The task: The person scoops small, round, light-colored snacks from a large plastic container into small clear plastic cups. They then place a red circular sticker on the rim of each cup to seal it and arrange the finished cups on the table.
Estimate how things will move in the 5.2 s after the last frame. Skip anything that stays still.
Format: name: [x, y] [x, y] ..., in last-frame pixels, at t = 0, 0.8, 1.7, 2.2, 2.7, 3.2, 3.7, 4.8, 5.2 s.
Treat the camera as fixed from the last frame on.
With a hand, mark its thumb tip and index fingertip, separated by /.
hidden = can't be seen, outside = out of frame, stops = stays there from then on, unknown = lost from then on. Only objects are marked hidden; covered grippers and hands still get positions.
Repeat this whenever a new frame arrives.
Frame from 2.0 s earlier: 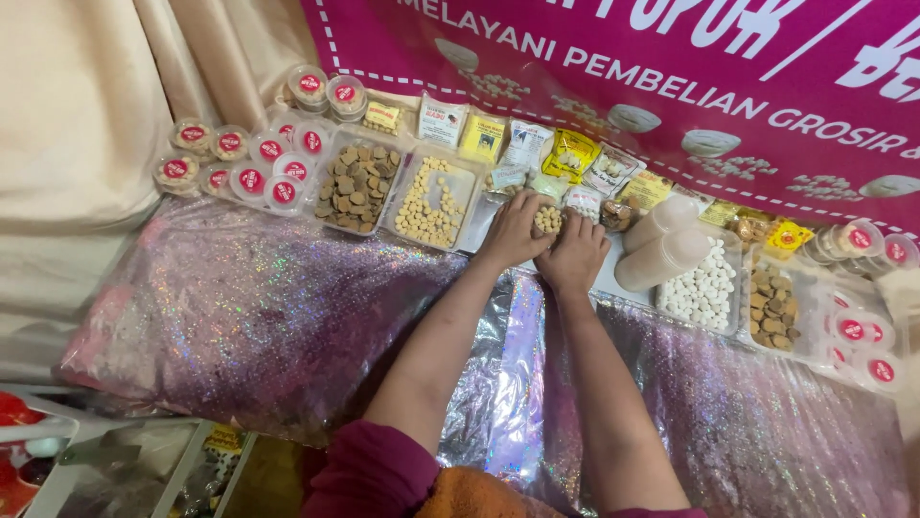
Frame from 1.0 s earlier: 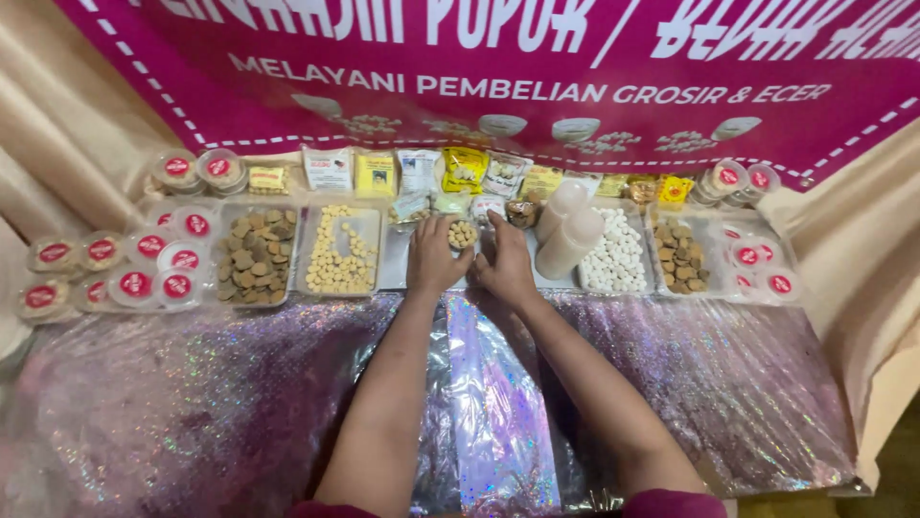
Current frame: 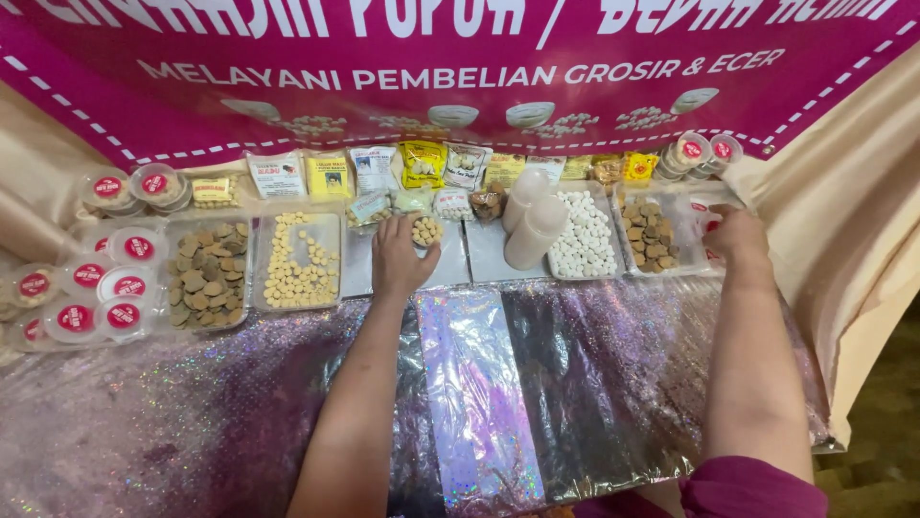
clear lid with red sticker: [714, 226] [691, 152] [437, 222] [434, 227] [431, 228] [428, 229] [428, 228] [453, 223] [408, 225]
left hand: [436, 241]/[418, 220] [430, 242]/[412, 220] [428, 255]/[415, 221] [420, 255]/[413, 223] [416, 256]/[412, 213] [426, 258]/[417, 220] [439, 249]/[410, 206] [450, 251]/[405, 198] [426, 235]/[391, 214]
right hand: [719, 243]/[710, 209] [668, 158]/[710, 126] [429, 230]/[433, 199] [425, 239]/[430, 209] [423, 240]/[430, 211] [413, 236]/[430, 213] [428, 227]/[431, 217] [457, 213]/[456, 214] [448, 218]/[438, 203]

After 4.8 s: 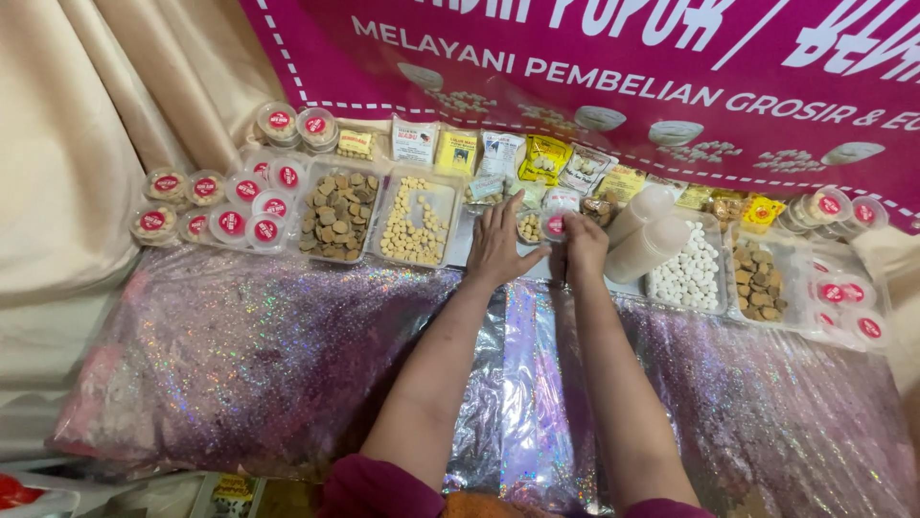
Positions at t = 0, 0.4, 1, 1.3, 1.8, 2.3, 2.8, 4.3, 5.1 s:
clear lid with red sticker: [556, 224] [515, 216] [507, 210] [514, 214] [534, 231] [530, 231] [530, 231] [528, 218] [529, 217]
left hand: [553, 249]/[521, 189] [530, 229]/[502, 201] [526, 220]/[493, 197] [532, 227]/[502, 200] [544, 251]/[530, 211] [544, 250]/[526, 206] [538, 254]/[520, 219] [528, 225]/[518, 209] [524, 222]/[519, 205]
right hand: [563, 216]/[560, 217] [555, 218]/[549, 202] [526, 243]/[553, 203] [529, 245]/[554, 201] [551, 225]/[554, 215] [535, 226]/[544, 222] [536, 224]/[540, 221] [526, 227]/[531, 214] [529, 222]/[533, 214]

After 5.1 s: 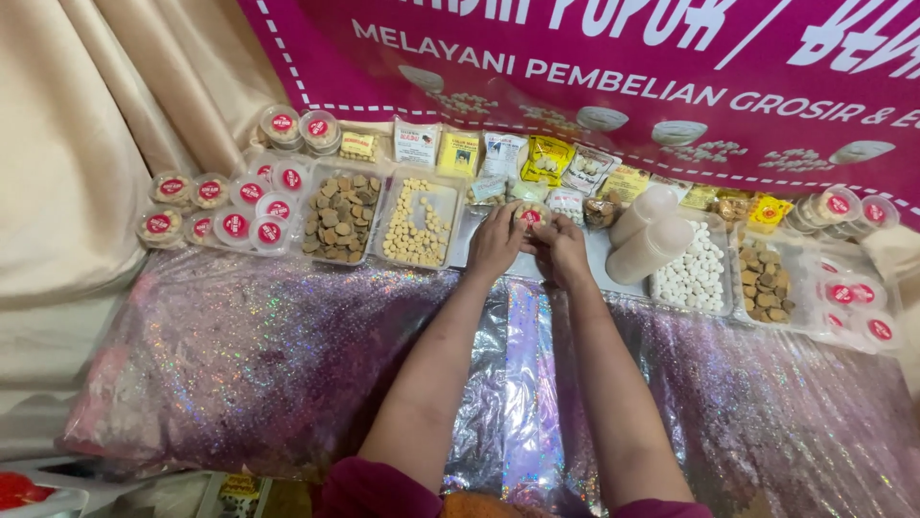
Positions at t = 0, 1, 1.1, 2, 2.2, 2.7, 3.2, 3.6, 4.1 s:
clear cup of yellow snacks: [530, 220] [534, 208] [522, 187] [183, 219] [189, 221] [193, 228] stops
clear lid with red sticker: [530, 217] [533, 205] [523, 185] [182, 216] [188, 218] [193, 227] [199, 221] stops
left hand: [526, 222]/[520, 206] [532, 215]/[524, 189] [526, 196]/[513, 170] [192, 225]/[172, 232] [203, 225]/[184, 232] [201, 227]/[200, 238] [202, 225]/[197, 234] [191, 222]/[197, 232] [194, 221]/[194, 232]
right hand: [531, 222]/[535, 215] [546, 209]/[539, 212] [548, 205]/[533, 210] [556, 206]/[541, 210] [554, 208]/[539, 212] stops

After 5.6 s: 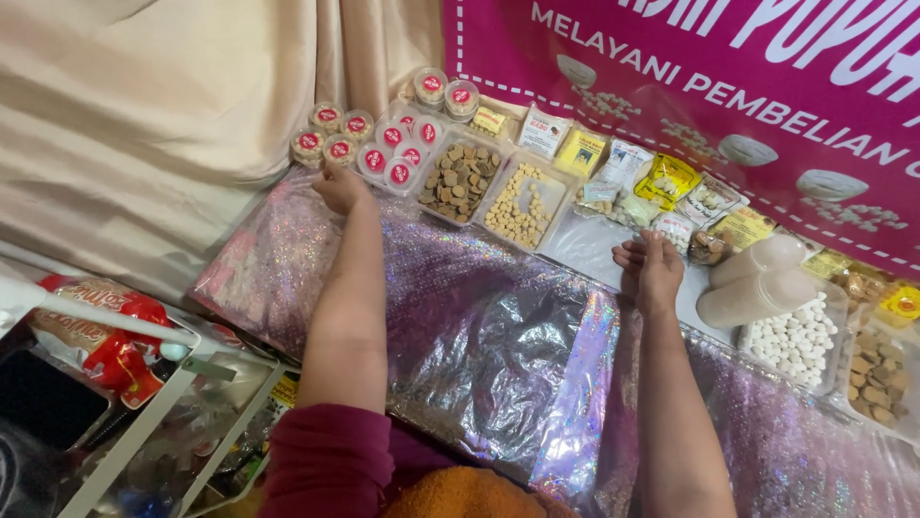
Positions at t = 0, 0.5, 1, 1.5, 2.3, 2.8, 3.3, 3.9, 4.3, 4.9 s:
left hand: [335, 163]/[339, 171] [360, 163]/[357, 167] [368, 165]/[365, 171] [365, 162]/[363, 168] [354, 161]/[331, 152] [360, 157]/[348, 159] [475, 150]/[462, 145] [583, 257]/[583, 227] [560, 282]/[541, 275] [524, 300]/[517, 295]
right hand: [658, 233]/[643, 232] [654, 232]/[640, 229] [653, 231]/[640, 229] [653, 231]/[639, 229] [652, 232]/[639, 230] [653, 232]/[640, 230] [637, 234]/[633, 234] stops

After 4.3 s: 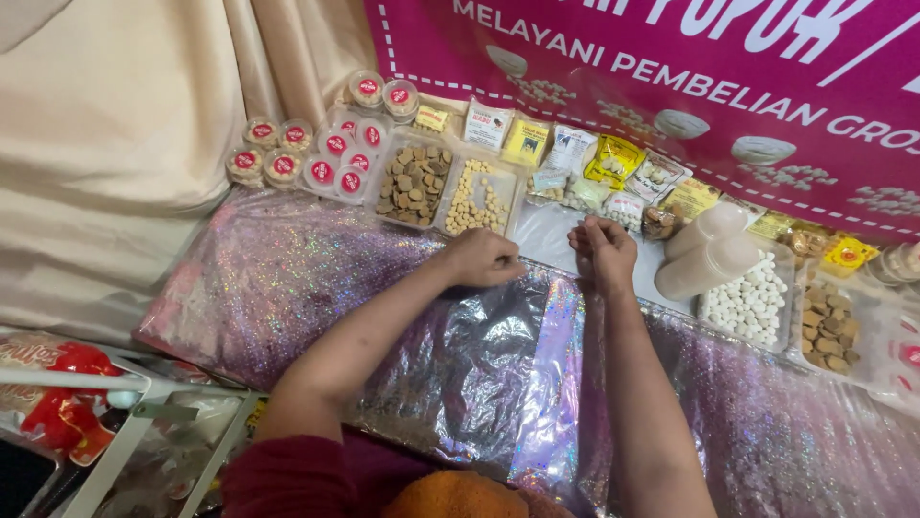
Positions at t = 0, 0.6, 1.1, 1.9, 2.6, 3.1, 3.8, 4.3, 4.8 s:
empty clear plastic cup: hidden hidden hidden [735, 255] [756, 230] [714, 156] [595, 230] [585, 232] [583, 234]
left hand: [521, 274]/[501, 269] [487, 296]/[481, 292] [558, 289]/[576, 235] [571, 286]/[574, 234] [569, 286]/[578, 234] [572, 283]/[580, 232] [571, 287]/[571, 220] stops
right hand: [588, 219]/[585, 220] [590, 219]/[587, 220] [590, 219]/[585, 221] [605, 208]/[614, 198] [703, 228]/[736, 209] [685, 177]/[731, 137] [584, 233]/[615, 210] [572, 244]/[604, 217] [596, 241]/[618, 225]

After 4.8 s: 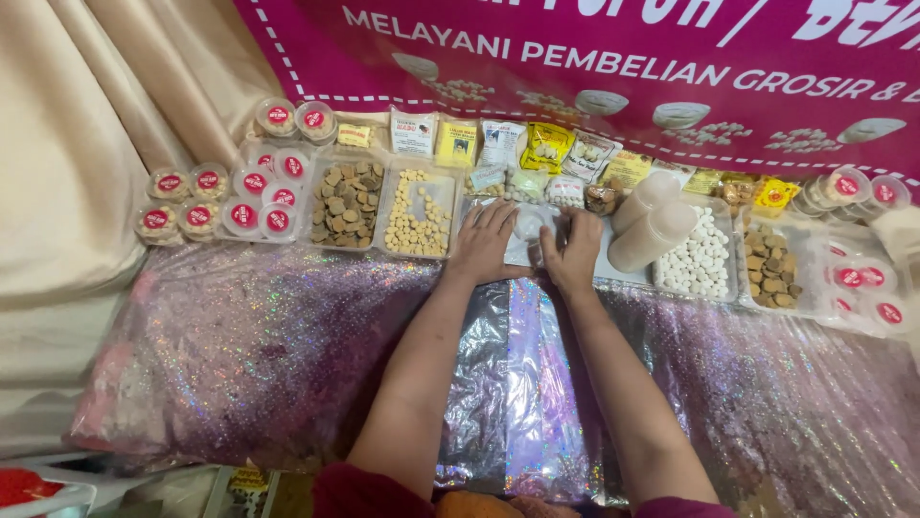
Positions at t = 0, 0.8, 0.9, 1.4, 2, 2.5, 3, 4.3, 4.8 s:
right hand: [544, 228]/[563, 209] [577, 216]/[583, 209] [574, 216]/[578, 212] [560, 208]/[569, 172] [571, 204]/[575, 173] [533, 188]/[536, 162] [522, 202]/[526, 167] [513, 232]/[542, 187] [517, 240]/[543, 208]

